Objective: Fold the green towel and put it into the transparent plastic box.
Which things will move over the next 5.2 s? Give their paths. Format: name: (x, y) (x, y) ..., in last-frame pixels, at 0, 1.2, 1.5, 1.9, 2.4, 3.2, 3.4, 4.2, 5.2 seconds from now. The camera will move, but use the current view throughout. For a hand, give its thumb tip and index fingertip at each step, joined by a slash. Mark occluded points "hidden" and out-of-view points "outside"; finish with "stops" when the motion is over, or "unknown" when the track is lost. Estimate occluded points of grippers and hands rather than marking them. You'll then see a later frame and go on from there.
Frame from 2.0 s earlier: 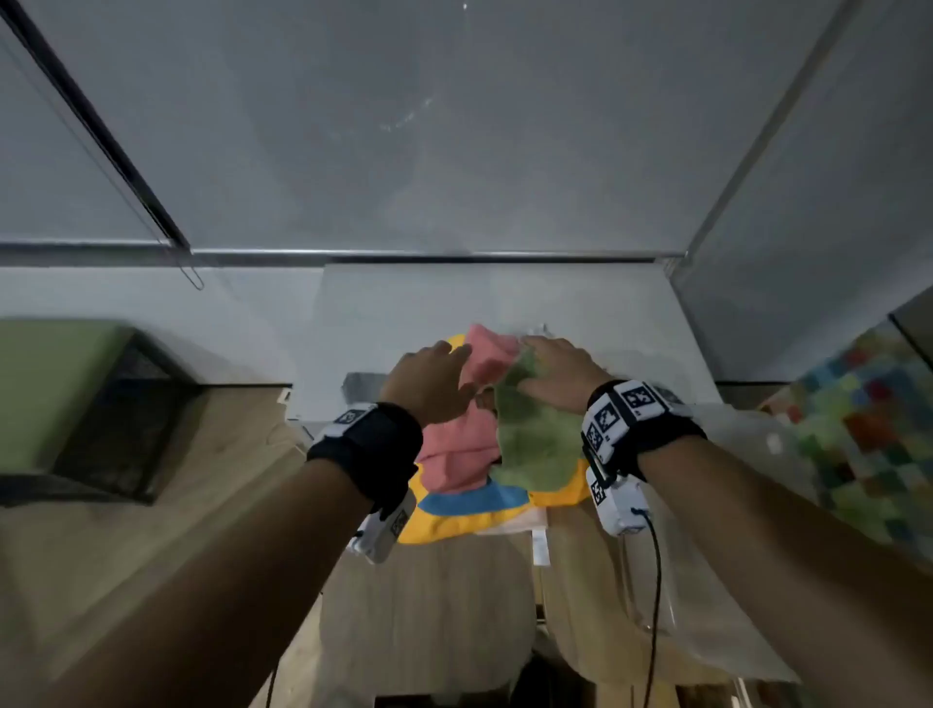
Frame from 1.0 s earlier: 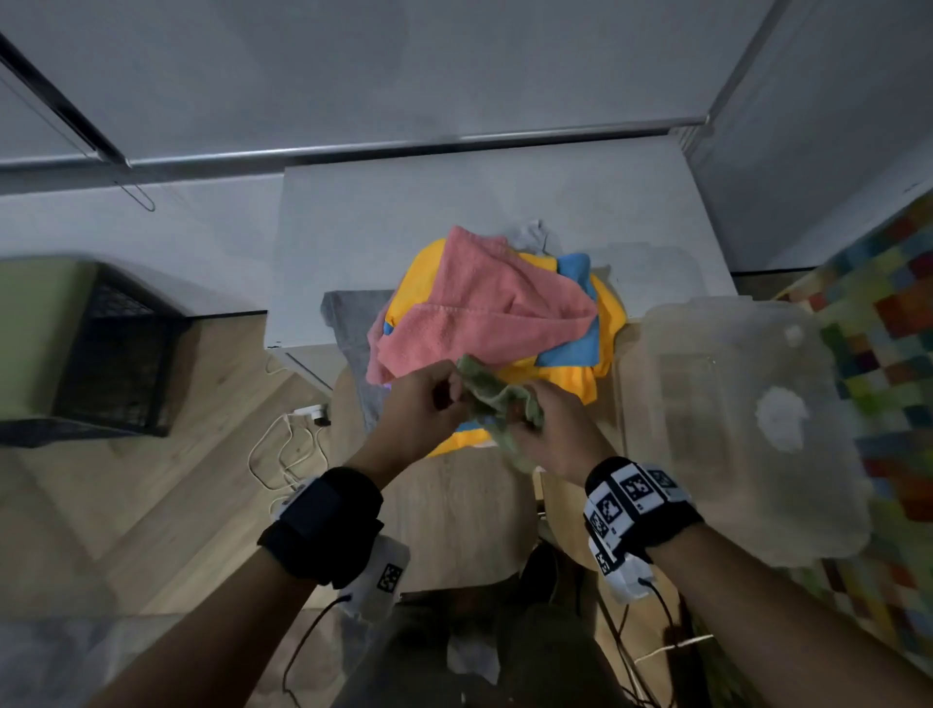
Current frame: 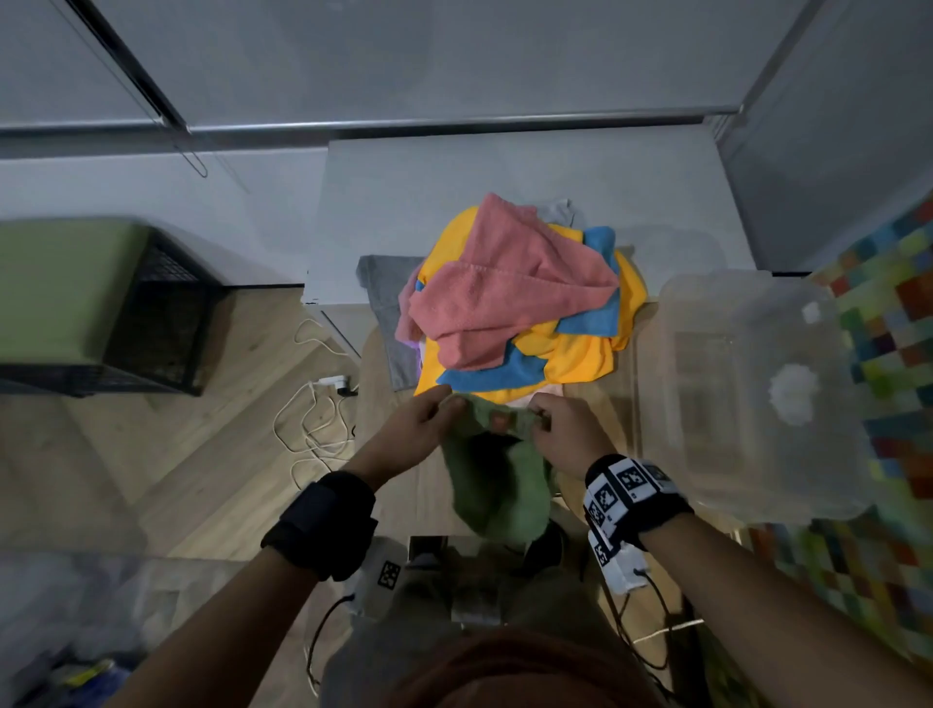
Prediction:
green towel: (497, 473) (469, 444) (464, 448) (467, 470) (473, 483) (466, 451) (490, 453) (517, 455) (530, 389)
left hand: (464, 399)/(447, 420) (403, 389)/(392, 401) (406, 407)/(397, 420) (403, 486)/(397, 499) (419, 481)/(389, 473) (422, 452)/(409, 445) (466, 464)/(457, 450) (507, 451)/(486, 445) (539, 362)/(530, 356)
right hand: (537, 429)/(536, 428) (537, 401)/(533, 395) (540, 435)/(532, 422) (526, 521)/(518, 499) (540, 485)/(535, 453) (509, 466)/(504, 451) (515, 462)/(509, 450) (535, 443)/(535, 454) (547, 361)/(546, 360)

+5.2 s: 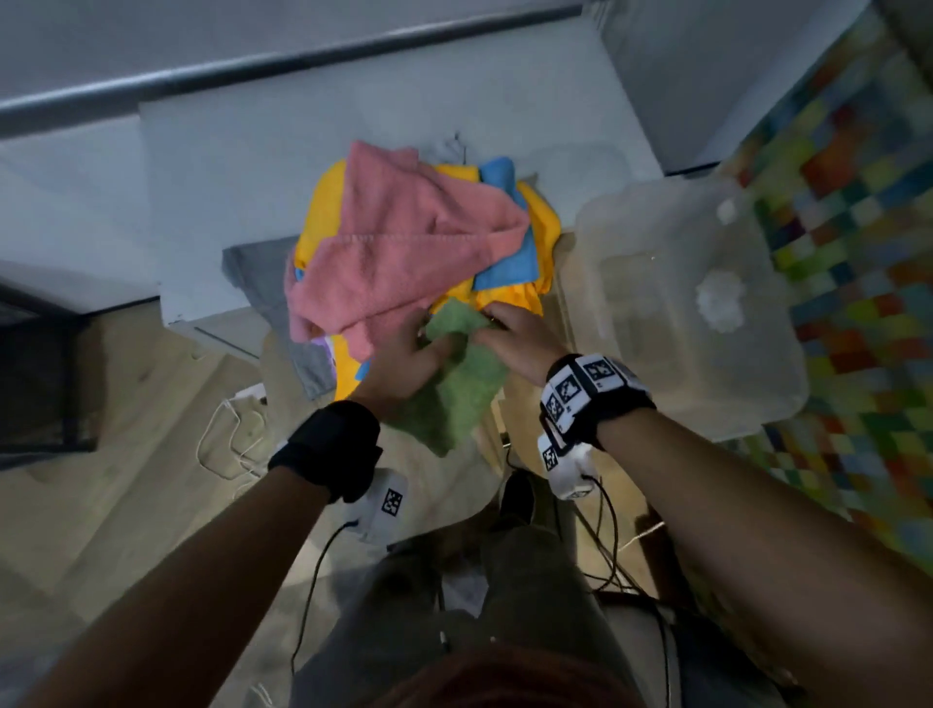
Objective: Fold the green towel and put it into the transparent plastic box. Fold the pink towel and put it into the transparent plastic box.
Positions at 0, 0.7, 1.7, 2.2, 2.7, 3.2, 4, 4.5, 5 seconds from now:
green towel: (453, 380) (713, 316) (657, 379) (660, 405) stops
pink towel: (399, 245) (399, 245) (399, 245) (399, 245) (399, 245) (413, 238) (315, 305) (313, 306) (321, 270)
left hand: (460, 337)/(448, 330) (694, 305)/(677, 282) (645, 377)/(640, 360) (650, 339)/(655, 331) (435, 323)/(435, 279) (371, 291)/(364, 273) (78, 281)/(61, 271) outside outside
right hand: (468, 333)/(468, 331) (757, 284)/(749, 293) (679, 392)/(668, 385) (654, 350)/(652, 344) (512, 348)/(509, 326) (440, 306)/(426, 236) (441, 240)/(453, 219) (491, 211)/(531, 187) (551, 128)/(576, 126)

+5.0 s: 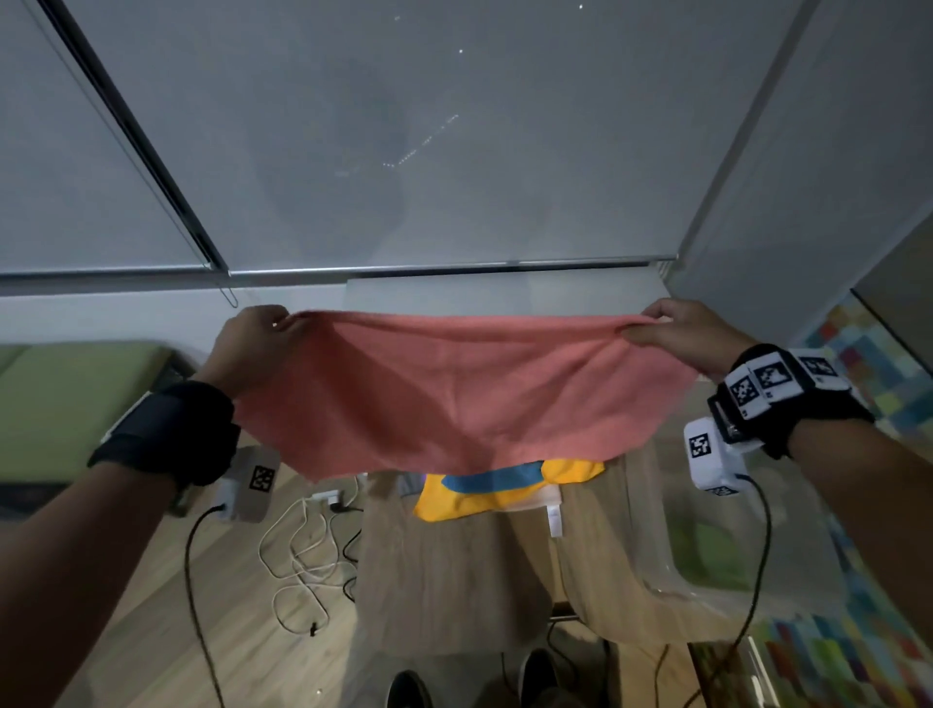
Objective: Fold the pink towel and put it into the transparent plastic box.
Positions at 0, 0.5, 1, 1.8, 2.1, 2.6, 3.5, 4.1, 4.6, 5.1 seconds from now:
pink towel: (464, 388) (484, 440) (475, 454) (478, 437) (444, 412) (449, 385) (434, 396) (427, 391) (445, 489) (439, 456)
left hand: (312, 313)/(282, 348) (484, 327)/(493, 350) (486, 334)/(483, 337) (474, 360)/(487, 345) (427, 314)/(446, 306) (364, 304)/(396, 295) (310, 309)/(334, 296) (303, 306)/(323, 294) (355, 455)/(349, 463) (341, 396)/(350, 398)
right hand: (617, 334)/(632, 335) (480, 358)/(485, 339) (485, 372)/(493, 348) (492, 364)/(495, 333) (497, 401)/(493, 382) (527, 333)/(506, 332) (552, 334)/(576, 328) (552, 356)/(578, 349) (566, 465)/(575, 448) (564, 403)/(564, 398)

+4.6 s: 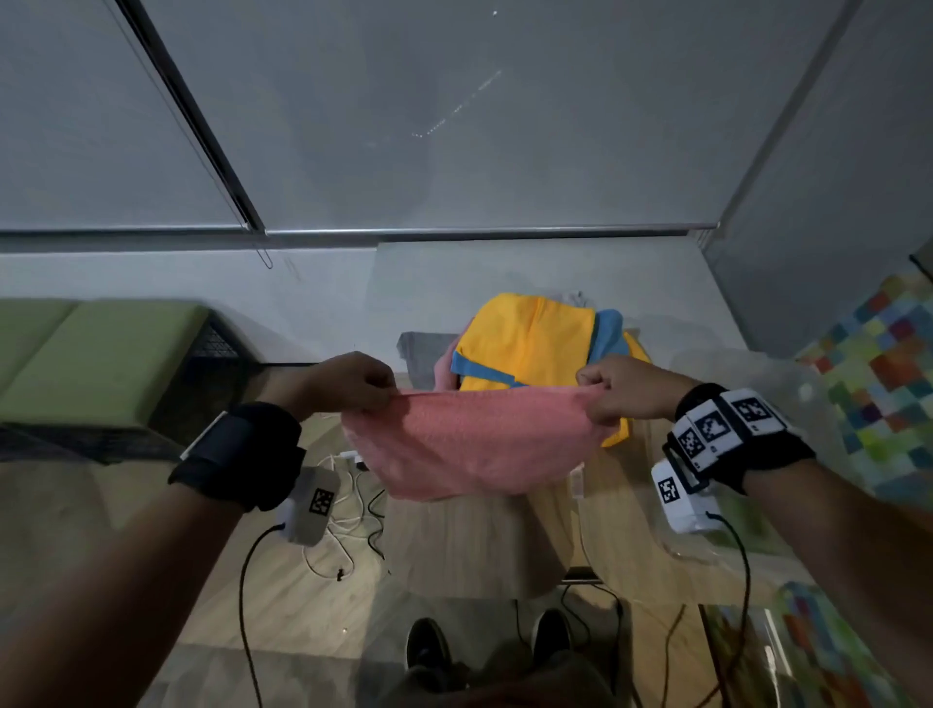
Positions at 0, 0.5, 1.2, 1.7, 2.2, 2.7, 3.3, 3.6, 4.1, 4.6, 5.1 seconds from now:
pink towel: (474, 438) (470, 406) (479, 506) (473, 488) (471, 462) (470, 486) (471, 508) (474, 513) (476, 511) (477, 510) (490, 509)
left hand: (391, 398)/(384, 407) (379, 340)/(386, 344) (405, 397)/(396, 401) (407, 411)/(410, 410) (407, 389)/(411, 387) (405, 478)/(407, 482) (418, 505)/(395, 490) (424, 501)/(405, 512) (434, 498)/(403, 500) (424, 496)/(407, 495) (463, 491)/(441, 481)
right hand: (595, 418)/(606, 400) (596, 358)/(597, 352) (587, 406)/(586, 403) (568, 427)/(569, 422) (561, 403)/(565, 397) (556, 497)/(548, 489) (532, 522)/(530, 506) (536, 530)/(536, 508) (537, 541)/(530, 518) (531, 534)/(530, 512) (535, 524)/(531, 514)

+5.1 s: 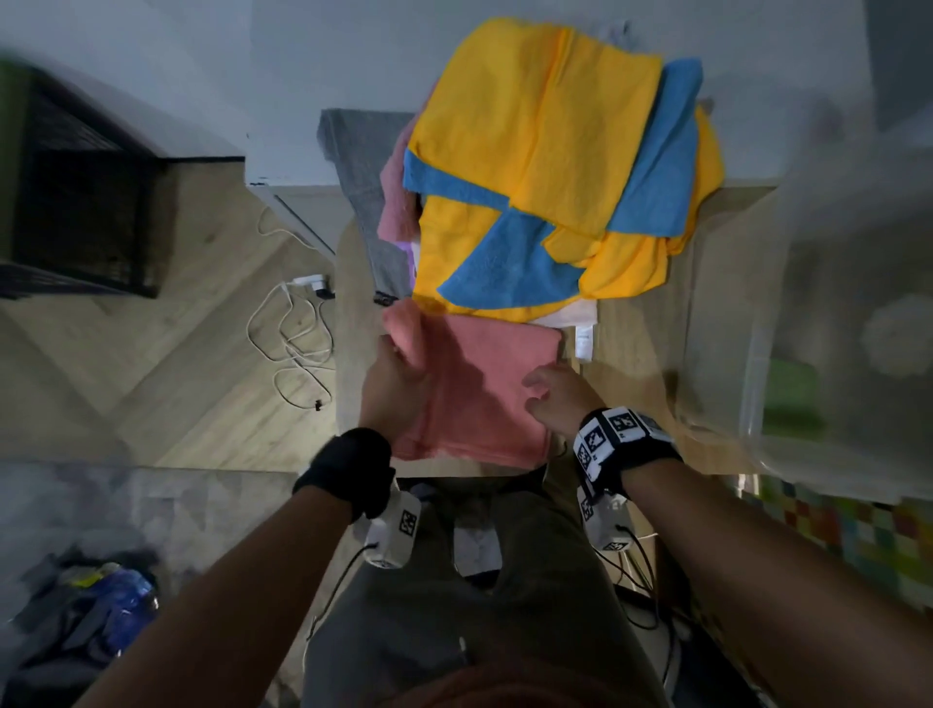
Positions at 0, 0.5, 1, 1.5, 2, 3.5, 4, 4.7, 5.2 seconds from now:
pink towel: (469, 387) (523, 388) (540, 363) outside (929, 380) (865, 416) (833, 391) (823, 395) (844, 419)
left hand: (433, 370)/(403, 355) (500, 373)/(490, 364) (549, 342)/(542, 317) outside/(893, 204) (810, 356)/(832, 313) (779, 368)/(788, 368) (766, 364)/(755, 359) (742, 395)/(731, 371) (831, 259)/(820, 260)
right hand: (528, 403)/(523, 387) (560, 370)/(578, 352) (556, 345)/(605, 303) outside (888, 373)/(920, 355) (846, 400)/(828, 392) (822, 393)/(795, 371) (813, 401)/(793, 375) (839, 317)/(825, 305)

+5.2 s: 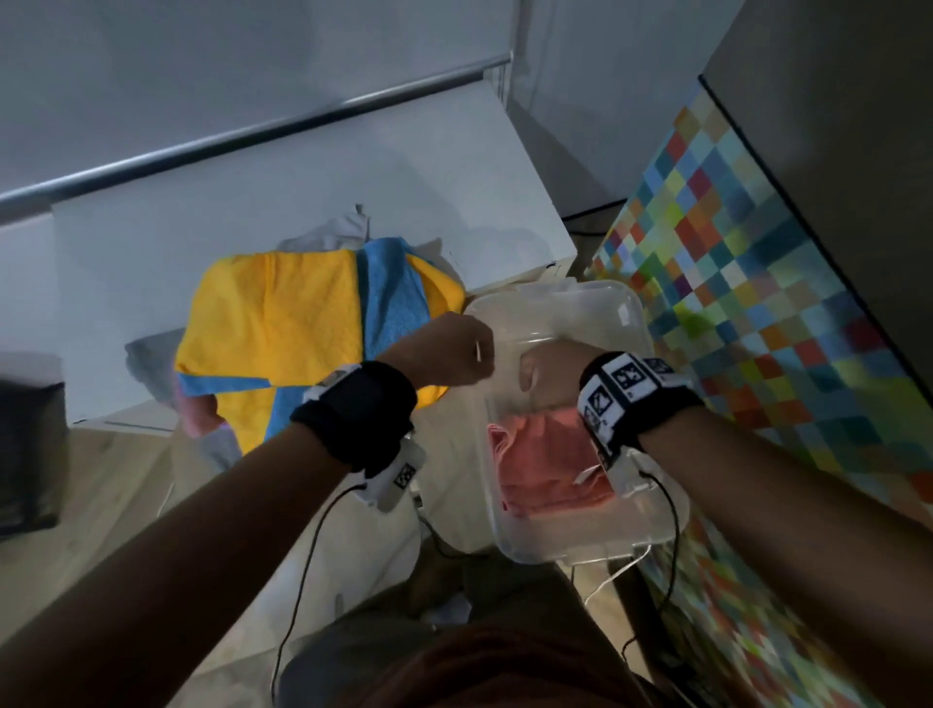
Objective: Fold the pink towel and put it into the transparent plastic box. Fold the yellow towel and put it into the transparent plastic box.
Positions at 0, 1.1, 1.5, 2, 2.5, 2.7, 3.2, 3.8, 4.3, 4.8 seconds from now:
yellow towel: (273, 314) (240, 333) (180, 438) (115, 535) (185, 520) (254, 545) (287, 548) (303, 543) (288, 532) (280, 547)
left hand: (485, 364)/(484, 365) (203, 385)/(221, 377) (69, 463)/(161, 412) outside/(34, 452) (202, 562)/(219, 527) (294, 618)/(314, 580) (282, 604)/(289, 574) (334, 621)/(315, 572) (287, 600)/(302, 566) (224, 587)/(220, 571)
right hand: (527, 394)/(526, 383) (322, 391)/(278, 288) (224, 469)/(207, 420) (129, 523)/(130, 452) (247, 534)/(225, 508) (350, 554)/(330, 553) (340, 535)/(317, 519) (375, 548)/(368, 517) (355, 543)/(345, 535) (283, 517)/(284, 489)

